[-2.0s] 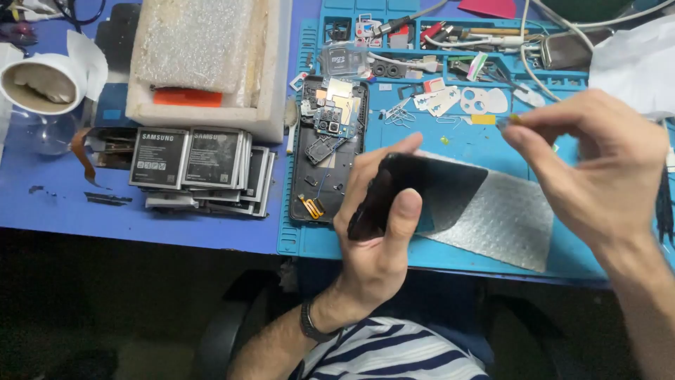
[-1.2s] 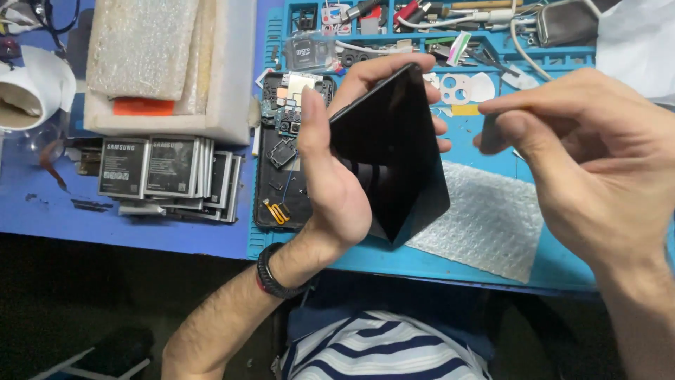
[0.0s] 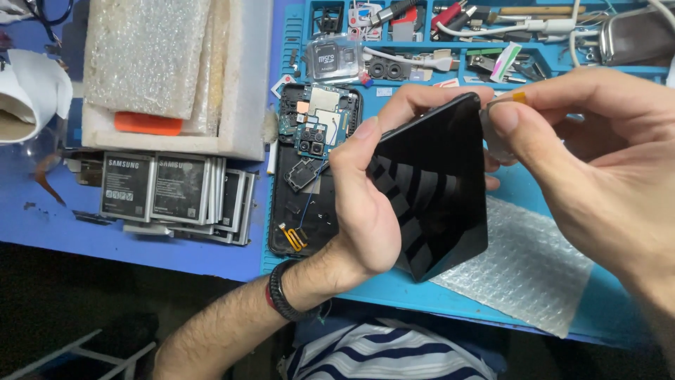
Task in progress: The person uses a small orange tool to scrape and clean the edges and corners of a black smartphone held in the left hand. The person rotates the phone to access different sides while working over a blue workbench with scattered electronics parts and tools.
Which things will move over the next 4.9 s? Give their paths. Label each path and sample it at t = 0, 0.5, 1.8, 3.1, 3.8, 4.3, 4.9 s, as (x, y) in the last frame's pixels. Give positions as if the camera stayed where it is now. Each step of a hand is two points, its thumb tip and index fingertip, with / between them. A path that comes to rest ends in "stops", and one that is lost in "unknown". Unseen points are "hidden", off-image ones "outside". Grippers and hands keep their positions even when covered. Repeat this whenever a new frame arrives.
black smartphone: (432, 185) (435, 189) (434, 209) (429, 208) (428, 217) (422, 212) (431, 214)
small metal blade with orange tape: (498, 129) (505, 126) (506, 149) (496, 249) (495, 139) (497, 140) (502, 135)
left hand: (375, 121)/(463, 103) (380, 125)/(477, 111) (381, 148)/(489, 124) (360, 163)/(460, 125) (360, 162)/(464, 124) (366, 157)/(467, 123) (367, 164)/(470, 127)
right hand: (496, 107)/(506, 103) (506, 110)/(511, 101) (503, 126)/(502, 126) (498, 252)/(496, 248) (493, 121)/(506, 121) (497, 120)/(500, 115) (501, 116)/(505, 120)

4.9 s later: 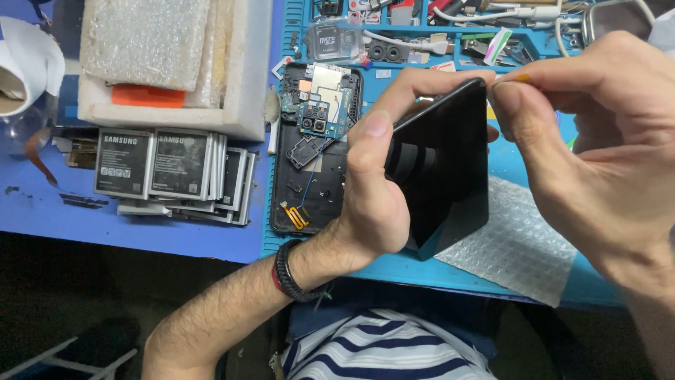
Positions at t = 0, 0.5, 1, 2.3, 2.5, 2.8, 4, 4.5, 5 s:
black smartphone: (443, 167) (444, 167) (440, 162) (431, 171) (434, 171) (432, 170) (432, 168) (432, 175) (428, 177)
small metal blade with orange tape: (503, 101) (497, 128) (491, 188) (477, 104) (479, 103) (476, 97) (490, 204) (526, 182) (480, 111)
left hand: (386, 114)/(477, 85) (384, 123)/(477, 87) (373, 112)/(467, 85) (366, 118)/(456, 84) (369, 119)/(452, 86) (371, 119)/(445, 92) (363, 124)/(448, 83) (361, 124)/(449, 89) (368, 130)/(449, 92)
right hand: (502, 83)/(506, 87) (498, 118)/(498, 113) (495, 179)/(497, 185) (477, 81)/(481, 95) (477, 80)/(483, 97) (476, 73)/(483, 89) (492, 205)/(495, 197) (532, 174)/(526, 173) (487, 78)/(489, 95)

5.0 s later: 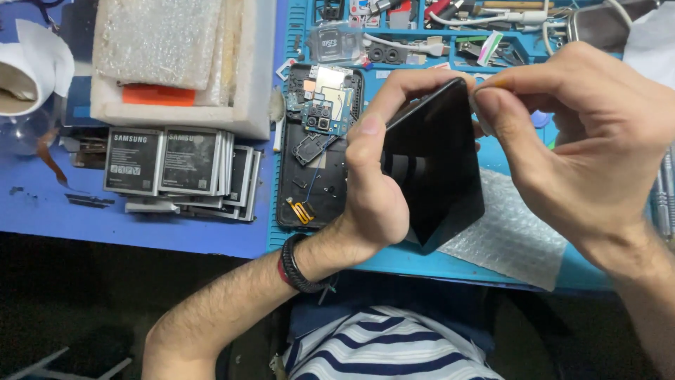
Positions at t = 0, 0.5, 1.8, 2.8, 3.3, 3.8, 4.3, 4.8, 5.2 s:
small metal blade with orange tape: (480, 106) (485, 98) (490, 215) (487, 107) (491, 107) (490, 148) (489, 185) (492, 221) (491, 201)
left hand: (381, 120)/(453, 86) (380, 121)/(453, 96) (371, 121)/(447, 87) (383, 117)/(459, 93) (382, 124)/(462, 96) (381, 124)/(455, 95) (377, 124)/(454, 102) stops
right hand: (486, 74)/(488, 90) (480, 75)/(489, 85) (492, 218)/(493, 208) (485, 88)/(493, 90) (484, 93)/(488, 97) (486, 129)/(493, 137) (487, 173)/(493, 180) (494, 221)/(493, 218) (492, 193)/(498, 203)

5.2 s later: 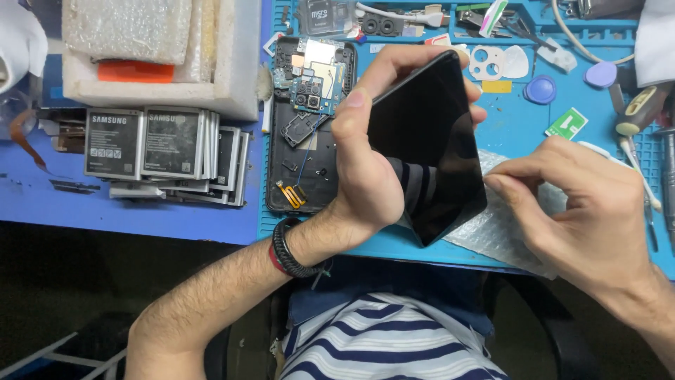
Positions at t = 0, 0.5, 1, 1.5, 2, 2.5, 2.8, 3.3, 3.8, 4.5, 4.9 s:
black smartphone: (429, 146) (433, 149) (435, 148) (442, 150) (437, 152) (435, 154) (438, 155) (438, 155) (433, 148) (445, 162) (460, 167)
small metal blade with orange tape: (490, 182) (488, 124) (502, 76) (494, 147) (494, 187) (496, 203) (490, 158) (491, 122) (482, 91) (507, 84) (517, 119)
left hand: (363, 94)/(445, 66) (370, 97)/(456, 69) (365, 93)/(466, 66) (373, 104)/(479, 78) (374, 103)/(470, 72) (371, 101)/(464, 64) (376, 99)/(465, 67) (364, 112)/(467, 72) (363, 105)/(451, 69) (378, 110)/(485, 70) (401, 109)/(489, 83)
right hand: (491, 172)/(498, 183) (489, 98)/(496, 116) (495, 53)/(508, 64) (498, 131)/(506, 145) (496, 178)/(501, 184) (497, 194)/(501, 204) (493, 144)/(501, 163) (494, 91)/(503, 112) (487, 60)/(495, 80) (498, 60)/(515, 76) (512, 105)/(522, 100)

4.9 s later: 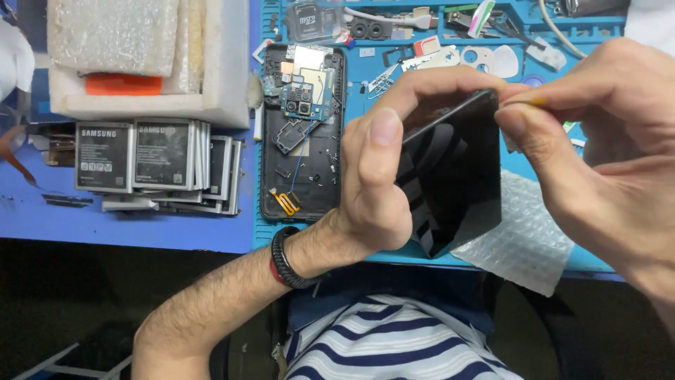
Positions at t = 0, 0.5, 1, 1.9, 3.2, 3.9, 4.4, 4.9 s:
small metal blade with orange tape: (510, 120) (500, 167) (499, 202) (487, 171) (492, 186) (493, 190) (497, 209) (497, 214)
left hand: (392, 116)/(480, 87) (383, 118)/(466, 85) (380, 119)/(460, 85) (382, 116)/(456, 86) (382, 113)/(445, 84) (397, 115)/(452, 84) stops
right hand: (504, 107)/(514, 102) (495, 154)/(504, 167) (496, 193)/(500, 200) (489, 156)/(499, 175) (492, 178)/(499, 187) (494, 183)/(502, 194) (497, 213)/(505, 212) (500, 215)/(503, 214)

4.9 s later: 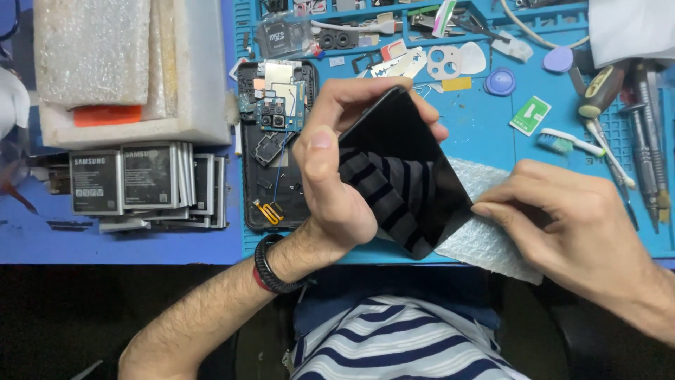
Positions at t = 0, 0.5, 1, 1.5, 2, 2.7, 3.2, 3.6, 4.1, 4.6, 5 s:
black smartphone: (406, 172) (403, 174) (406, 172) (411, 171) (410, 173) (368, 156) (398, 208) (362, 226) (370, 214) (373, 209) (424, 209)
small metal blade with orange tape: (477, 208) (463, 174) (444, 105) (436, 70) (560, 50) (507, 169) (502, 170) (508, 176) (476, 144) (471, 153) (518, 150)
left hand: (326, 129)/(399, 93) (324, 131)/(395, 97) (328, 129)/(403, 84) (331, 131)/(402, 83) (332, 128)/(406, 84) (202, 129)/(239, 61) (344, 200)/(324, 179) (294, 267)/(276, 245) (286, 248)/(287, 225) (292, 247)/(296, 222) (315, 236)/(321, 223)
right hand: (480, 208)/(483, 208) (464, 165)/(471, 177) (445, 84)/(448, 99) (434, 53)/(450, 81) (546, 41)/(557, 29) (508, 184)/(528, 160) (507, 175)/(522, 159) (510, 167)/(508, 168) (478, 143)/(476, 129) (479, 147)/(470, 140) (528, 141)/(522, 136)

